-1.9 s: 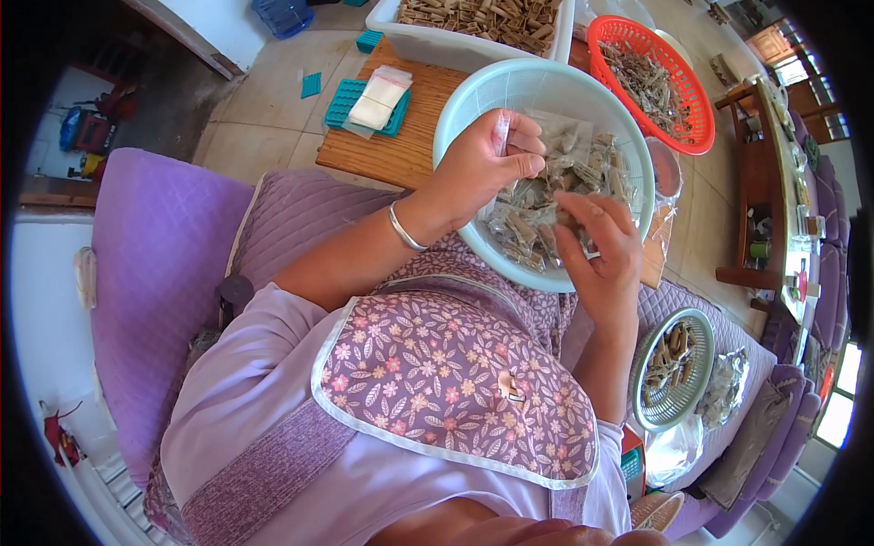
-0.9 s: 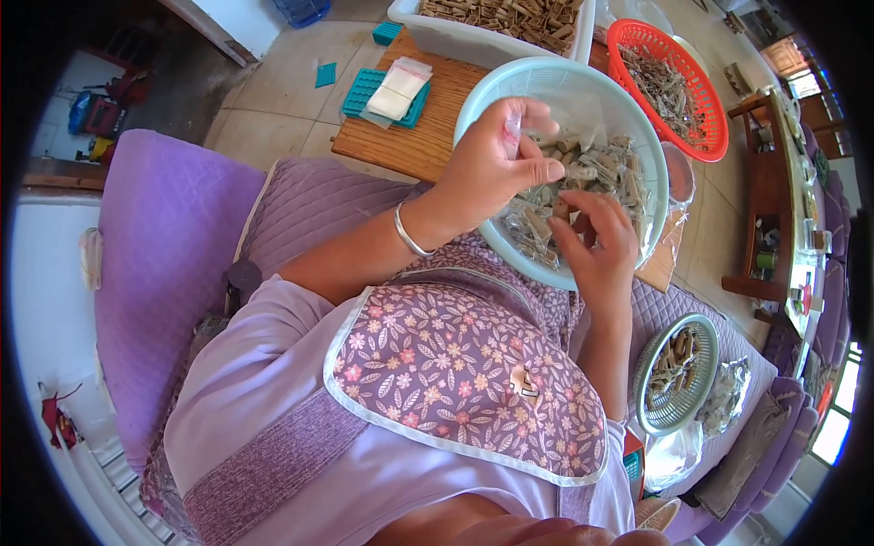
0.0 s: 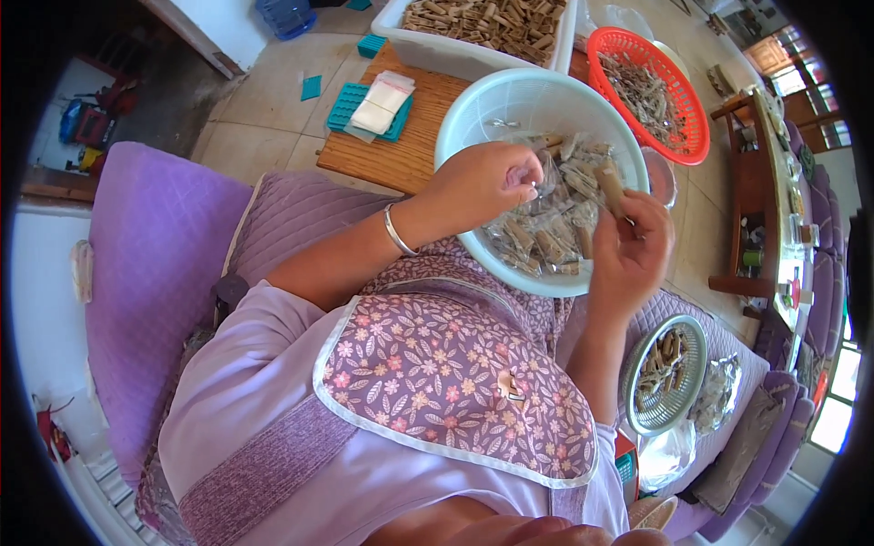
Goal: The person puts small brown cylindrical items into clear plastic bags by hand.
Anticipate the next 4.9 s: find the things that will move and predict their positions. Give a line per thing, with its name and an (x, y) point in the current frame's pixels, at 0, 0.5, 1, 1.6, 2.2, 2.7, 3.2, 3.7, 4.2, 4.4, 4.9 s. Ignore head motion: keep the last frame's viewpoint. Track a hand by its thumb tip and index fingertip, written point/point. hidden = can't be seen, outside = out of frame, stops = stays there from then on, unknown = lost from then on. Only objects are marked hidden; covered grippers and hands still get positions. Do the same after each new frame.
small brown cylinder: (612, 190) (574, 181) (557, 185) (556, 184) (549, 186) (551, 202) (538, 217) hidden hidden hidden hidden
small clear plastic bag: (546, 172) (546, 164) (540, 183) (542, 187) (547, 189) (551, 202) (554, 196) (547, 210) (547, 206) (554, 224) (556, 227)
bunch of clear plastic bags: (516, 176) (527, 192) (527, 191) (527, 190) (516, 175) (515, 187) (508, 204) (512, 195) (513, 199) (509, 206) (507, 189)
left hand: (532, 200)/(529, 177) (536, 196)/(537, 181) (539, 199)/(549, 157) (536, 208)/(548, 170) (543, 208)/(550, 169) (542, 212)/(555, 188) (544, 220)/(562, 190) (541, 221)/(555, 185) (543, 226)/(556, 151) (543, 237)/(556, 162) (550, 222)/(543, 154)
right hand: (603, 212)/(625, 199) (585, 208)/(591, 192) (578, 205)/(580, 182) (564, 199)/(566, 175) (570, 195)/(574, 171) (572, 196)/(578, 183) (582, 195)/(587, 184) (567, 196)/(575, 182) (572, 201)/(576, 192) (600, 195)/(605, 189) (583, 231)/(586, 226)

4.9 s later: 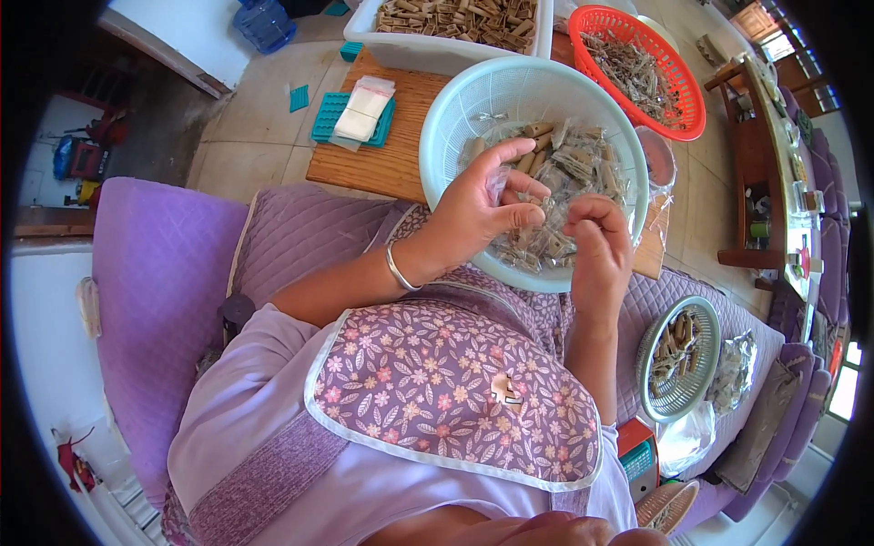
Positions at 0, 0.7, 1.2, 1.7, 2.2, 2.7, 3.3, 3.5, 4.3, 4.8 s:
small brown cylinder: hidden (536, 230) (534, 240) (557, 232) hidden hidden hidden hidden hidden hidden
bunch of clear plastic bags: (496, 186) (489, 174) (493, 184) (498, 195) (503, 206) (482, 200) (482, 172) (484, 172) (479, 171) (480, 185)
small clear plastic bag: hidden hidden hidden hidden hidden (518, 179) (535, 184) (537, 184) (546, 180) (550, 179)
left hand: (544, 217)/(531, 145) (533, 195)/(535, 160) (517, 223)/(530, 215) (517, 202)/(533, 196) (529, 171)/(539, 158) (508, 161)/(523, 139) (525, 179)/(521, 143) (530, 188)/(523, 149) (531, 191)/(518, 151) (510, 192)/(528, 169)
right hand: (580, 222)/(583, 217) (567, 218)/(577, 212) (579, 215)/(589, 198) (594, 221)/(601, 214) (520, 224)/(534, 205) (547, 197)/(524, 195) (533, 213)/(543, 191) (537, 214)/(557, 181) (547, 208)/(570, 181) (542, 210)/(577, 176)

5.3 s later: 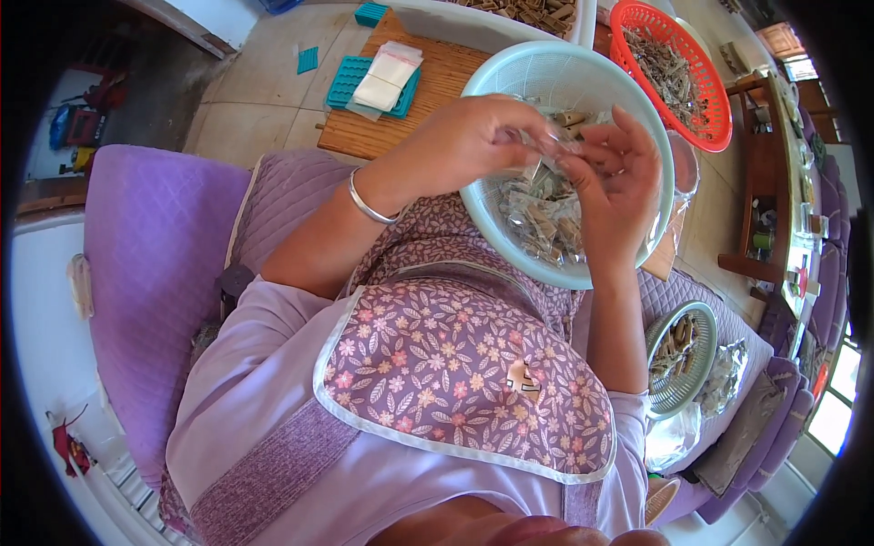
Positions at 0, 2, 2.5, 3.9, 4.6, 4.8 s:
bunch of clear plastic bags: (508, 138) (517, 133) (498, 127) hidden hidden (553, 162)
small clear plastic bag: (563, 147) (586, 119) (546, 106) (571, 143) (568, 173) (567, 165)
small brown cylinder: hidden (609, 182) (568, 185) (597, 160) (571, 171) (570, 162)
left hand: (529, 160)/(544, 149) (573, 139)/(567, 115) (557, 135)/(536, 95) (561, 181)/(563, 165) (559, 194)/(579, 152) (562, 190)/(581, 146)
right hand: (566, 161)/(613, 113) (593, 198)/(608, 173) (564, 199)/(577, 176) (611, 187)/(624, 168) (586, 186)/(594, 167) (584, 178)/(588, 159)

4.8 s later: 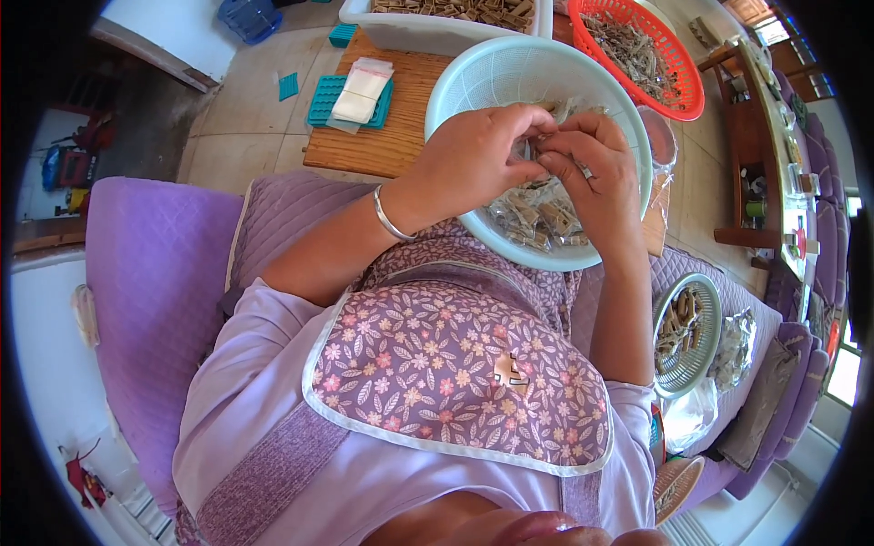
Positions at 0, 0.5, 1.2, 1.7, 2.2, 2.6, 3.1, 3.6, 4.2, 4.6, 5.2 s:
bunch of clear plastic bags: (522, 147) (513, 150) (510, 170) (497, 168) (483, 178) (455, 180) (492, 156) (506, 139) (485, 167) (449, 130) (448, 96)
small clear plastic bag: (535, 147) (541, 152) (552, 183) (539, 204) (534, 207) (516, 211) hidden hidden hidden hidden hidden
small brown cylinder: (538, 145) (525, 177) (531, 218) (534, 210) (528, 213) (515, 214) hidden hidden hidden hidden hidden
small clear plastic bag: hidden hidden hidden hidden hidden hidden (518, 129) (518, 184) (519, 177) (497, 122) (474, 66)
small brown cylinder: hidden hidden hidden hidden hidden hidden hidden hidden hidden (540, 115) (587, 86)
left hand: (535, 173)/(547, 127) (535, 176)/(547, 113) (542, 203)/(542, 152) (532, 189)/(533, 176) (515, 181)/(523, 190) (492, 127)/(500, 101) (524, 146)/(515, 93) (521, 153)/(529, 104) (506, 179)/(517, 158) (483, 155)/(485, 144) (486, 99)/(484, 84)
right hand: (555, 158)/(555, 139) (573, 149)/(579, 138) (603, 189)/(607, 184) (564, 200)/(573, 190) (570, 190)/(571, 176) (539, 193)/(547, 181) (525, 174)/(516, 180) (535, 167)/(535, 164) (535, 185)/(549, 173) (545, 121)/(548, 114) (581, 95)/(571, 84)

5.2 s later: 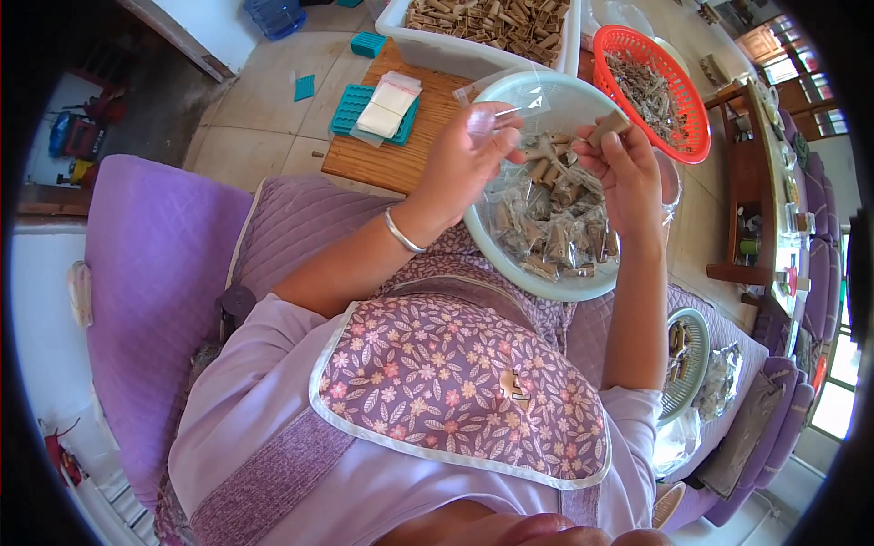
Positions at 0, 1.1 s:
small clear plastic bag: (508, 98) (561, 175)
small brown cylinder: (608, 128) (581, 164)
left hand: (516, 132)/(514, 116) (544, 188)/(541, 176)
right hand: (602, 136)/(593, 124) (592, 188)/(606, 176)

